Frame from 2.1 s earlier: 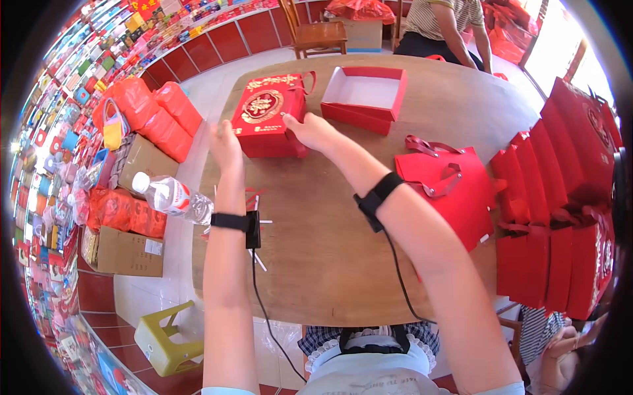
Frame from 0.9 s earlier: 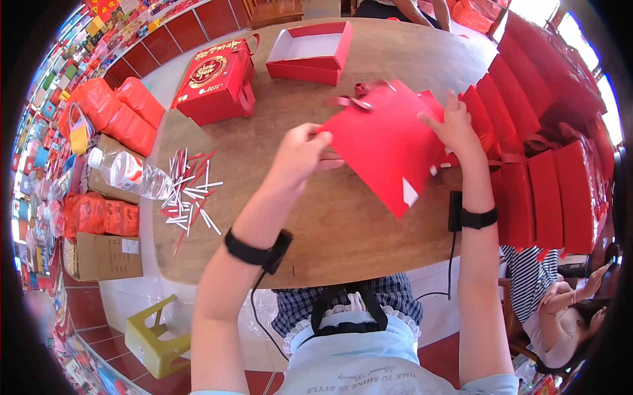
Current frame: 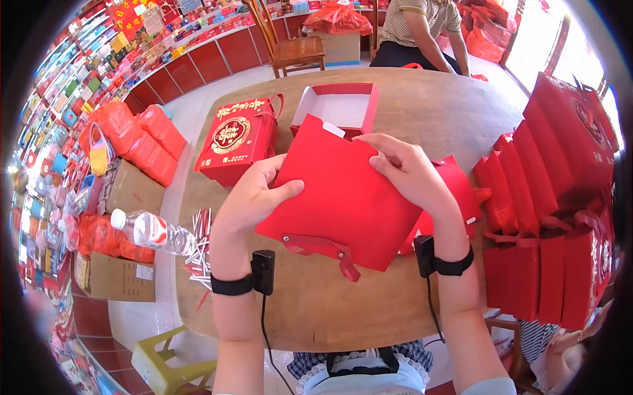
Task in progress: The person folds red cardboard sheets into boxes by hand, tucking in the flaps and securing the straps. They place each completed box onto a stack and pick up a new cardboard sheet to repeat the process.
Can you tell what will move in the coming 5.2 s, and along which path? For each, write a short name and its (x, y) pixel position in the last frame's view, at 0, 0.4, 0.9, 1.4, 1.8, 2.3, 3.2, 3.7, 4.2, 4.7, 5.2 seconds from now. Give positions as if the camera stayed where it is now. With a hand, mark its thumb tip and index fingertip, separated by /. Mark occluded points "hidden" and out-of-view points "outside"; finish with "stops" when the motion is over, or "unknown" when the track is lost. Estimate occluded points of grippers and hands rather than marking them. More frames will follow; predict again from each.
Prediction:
red cardboard box sleeve with straps: (339, 196) (341, 181) (339, 200) (358, 209) (336, 162) (350, 143) (327, 179) (319, 182) (321, 182) (323, 186) (321, 187)
left hand: (307, 183)/(313, 163) (307, 179)/(313, 156) (293, 180)/(330, 178) (332, 197)/(333, 153) (300, 164)/(290, 139) (310, 178)/(304, 146) (287, 163)/(273, 150) (285, 167)/(265, 156) (269, 162)/(279, 159) (282, 165)/(282, 161) (292, 174)/(289, 165)
right hand: (374, 162)/(363, 142) (368, 165)/(368, 147) (393, 197)/(373, 193) (419, 148)/(405, 142) (400, 159)/(392, 134) (414, 141)/(408, 132) (379, 147)/(375, 133) (367, 157)/(367, 136) (368, 151)/(364, 140) (362, 161)/(365, 152) (354, 168)/(356, 153)

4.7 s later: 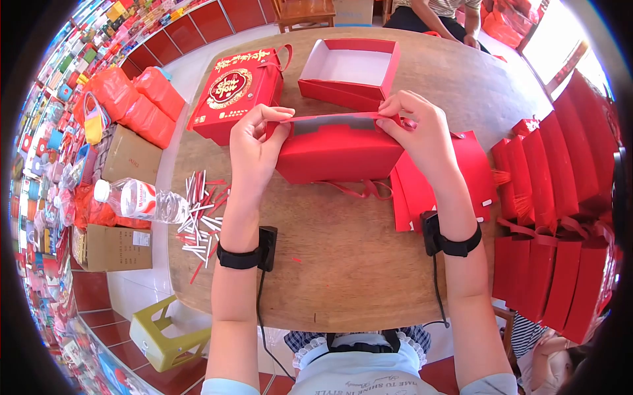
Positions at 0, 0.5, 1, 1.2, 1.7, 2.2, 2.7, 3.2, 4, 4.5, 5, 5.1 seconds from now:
red cardboard box sleeve with straps: (338, 148) (336, 150) (336, 149) (334, 146) (331, 144) (328, 145) (334, 144) (321, 147) (291, 87) (287, 79) (296, 80) (298, 79)
red box tray with white interior: (349, 67) (349, 67) (349, 67) (349, 67) (349, 67) (349, 67) (349, 67) (349, 67) (424, 39) (402, 48) (404, 55) (402, 54)
left hand: (289, 121)/(289, 117) (301, 132)/(298, 121) (303, 138)/(300, 125) (299, 138)/(301, 124) (283, 113)/(292, 101) (280, 119)/(273, 92) (324, 163)/(297, 102) (275, 176)/(271, 113) (233, 103)/(257, 97) (234, 101)/(254, 96) (241, 100)/(261, 96) (241, 100)/(261, 95)
right hand: (385, 123)/(389, 114) (375, 130)/(378, 114) (372, 129)/(375, 115) (372, 129)/(375, 116) (365, 124)/(354, 112) (372, 110)/(364, 85) (389, 93)/(377, 82) (374, 88)/(375, 70) (492, 85)/(476, 77) (470, 86)/(449, 76) (466, 87)/(448, 77) (460, 87)/(442, 79)

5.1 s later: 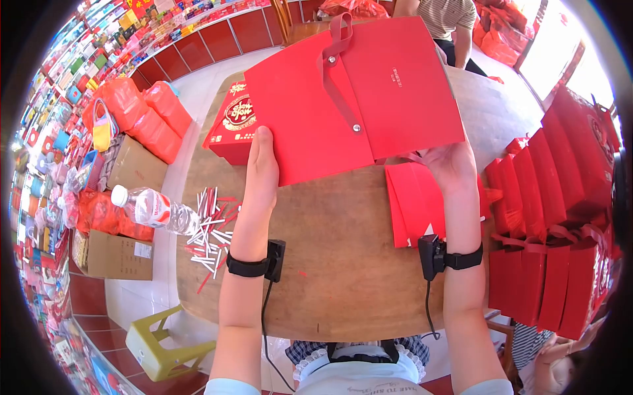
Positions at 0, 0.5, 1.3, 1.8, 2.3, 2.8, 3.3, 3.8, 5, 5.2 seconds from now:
red cardboard box sleeve with straps: (311, 109) (331, 107) (353, 123) (361, 129) (318, 88) (232, 93) (231, 99) (250, 98) stops
red cardboard box sleeve with straps: (425, 203) (425, 203) (425, 203) (425, 203) (425, 203) (425, 203) (425, 203) (430, 204) (382, 158) (372, 152)
left hand: (260, 125)/(276, 121) (275, 128)/(292, 124) (316, 147)/(307, 119) (300, 146)/(318, 115) (256, 127)/(272, 116) (190, 121)/(207, 125) (187, 128)/(203, 124) (373, 181)/(372, 169) (323, 133)/(319, 125) (319, 130)/(315, 120)
right hand: (452, 114)/(435, 108) (426, 116)/(408, 107) (416, 125)/(404, 95) (444, 122)/(412, 110) (379, 132)/(376, 101) (257, 104)/(272, 86) (265, 116)/(288, 98) (445, 173)/(467, 155) (416, 131)/(423, 107) (402, 131)/(408, 107)

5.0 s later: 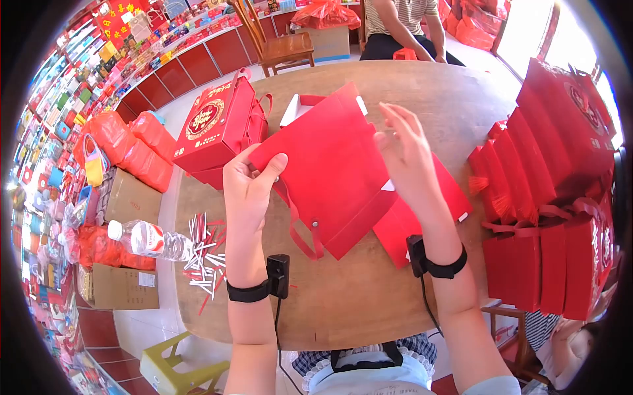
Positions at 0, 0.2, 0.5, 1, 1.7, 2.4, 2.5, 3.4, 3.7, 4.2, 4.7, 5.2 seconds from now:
red cardboard box sleeve with straps: (324, 173) (319, 168) (319, 166) (321, 177) (340, 211) (339, 235) (343, 232) (333, 153) (326, 139) (294, 184) (280, 207) (269, 222)
left hand: (284, 153)/(281, 145) (281, 151)/(277, 141) (280, 147)/(275, 142) (277, 149)/(273, 140) (241, 157)/(305, 161) (319, 216)/(350, 183) (327, 217)/(348, 171) (273, 147)/(280, 136) (280, 175)/(263, 141) (232, 182)/(235, 160) (226, 193)/(233, 175) (232, 209)/(224, 186)
right hand: (377, 135)/(383, 109) (364, 137)/(369, 112) (366, 139)/(368, 121) (378, 153)/(371, 149) (395, 190)/(368, 172) (388, 215)/(355, 199) (387, 200)/(362, 190) (400, 142)/(390, 132) (397, 151)/(385, 133) (334, 181)/(338, 137) (339, 163)/(328, 147) (311, 186)/(317, 168)

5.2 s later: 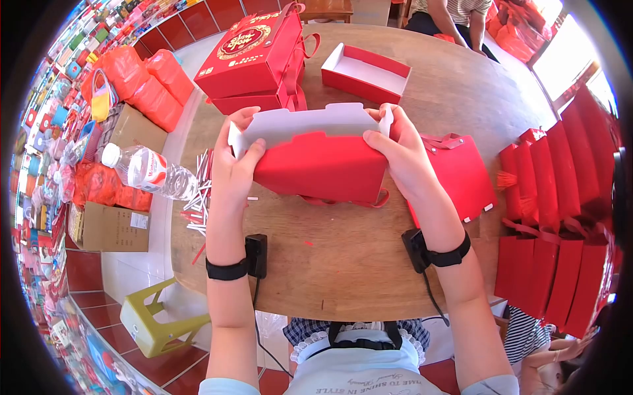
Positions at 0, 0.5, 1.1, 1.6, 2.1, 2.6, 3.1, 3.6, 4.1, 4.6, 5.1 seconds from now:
red cardboard box sleeve with straps: (316, 158) (309, 158) (313, 162) (313, 168) (315, 175) (322, 178) (325, 175) (329, 177) (336, 178) (327, 147) (373, 200)
left hand: (262, 140)/(257, 113) (252, 148)/(250, 137) (261, 156)/(257, 129) (256, 160)/(264, 134) (256, 159)/(273, 154) (285, 166)/(287, 149) (286, 156)/(287, 146) (275, 161)/(273, 125) (313, 214)/(293, 137) (303, 139)/(289, 114) (328, 171)/(346, 167)
right hand: (365, 131)/(373, 113) (366, 133)/(369, 119) (363, 138)/(353, 125) (364, 132)/(351, 121) (371, 150)/(354, 137) (364, 163)/(356, 154) (370, 153)/(361, 144) (387, 167)/(366, 111) (386, 141)/(381, 108) (481, 135)/(476, 109) (395, 227)/(388, 193)

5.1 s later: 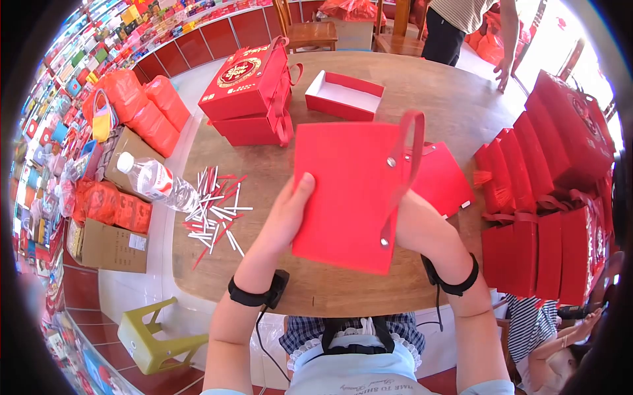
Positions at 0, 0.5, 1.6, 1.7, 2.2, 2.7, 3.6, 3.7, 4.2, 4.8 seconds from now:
red cardboard box sleeve with straps: (346, 196) (351, 194) (269, 182) (268, 182) (258, 191) (269, 180) (289, 181) (290, 181) (289, 186) (297, 192)
red box tray with white interior: (344, 96) (344, 96) (355, 82) (366, 76) (410, 184) (375, 127) (375, 122) (375, 124) (378, 128) (377, 137)
left hand: (308, 173)/(325, 172) (303, 171)/(324, 170) (243, 191)/(236, 167) (248, 190)/(238, 162) (255, 203)/(247, 172) (260, 221)/(251, 185) (243, 199)/(249, 178) (243, 199)/(249, 179) (243, 201)/(248, 183) (253, 214)/(257, 190)
right hand: (366, 216)/(358, 188) (337, 229)/(319, 212) (395, 79)/(395, 91) (434, 80)/(425, 99) (466, 127)/(451, 155) (438, 111)/(427, 127) (417, 113)/(401, 120) (420, 117)/(404, 121) (413, 128)/(401, 129) (405, 129)/(390, 133)

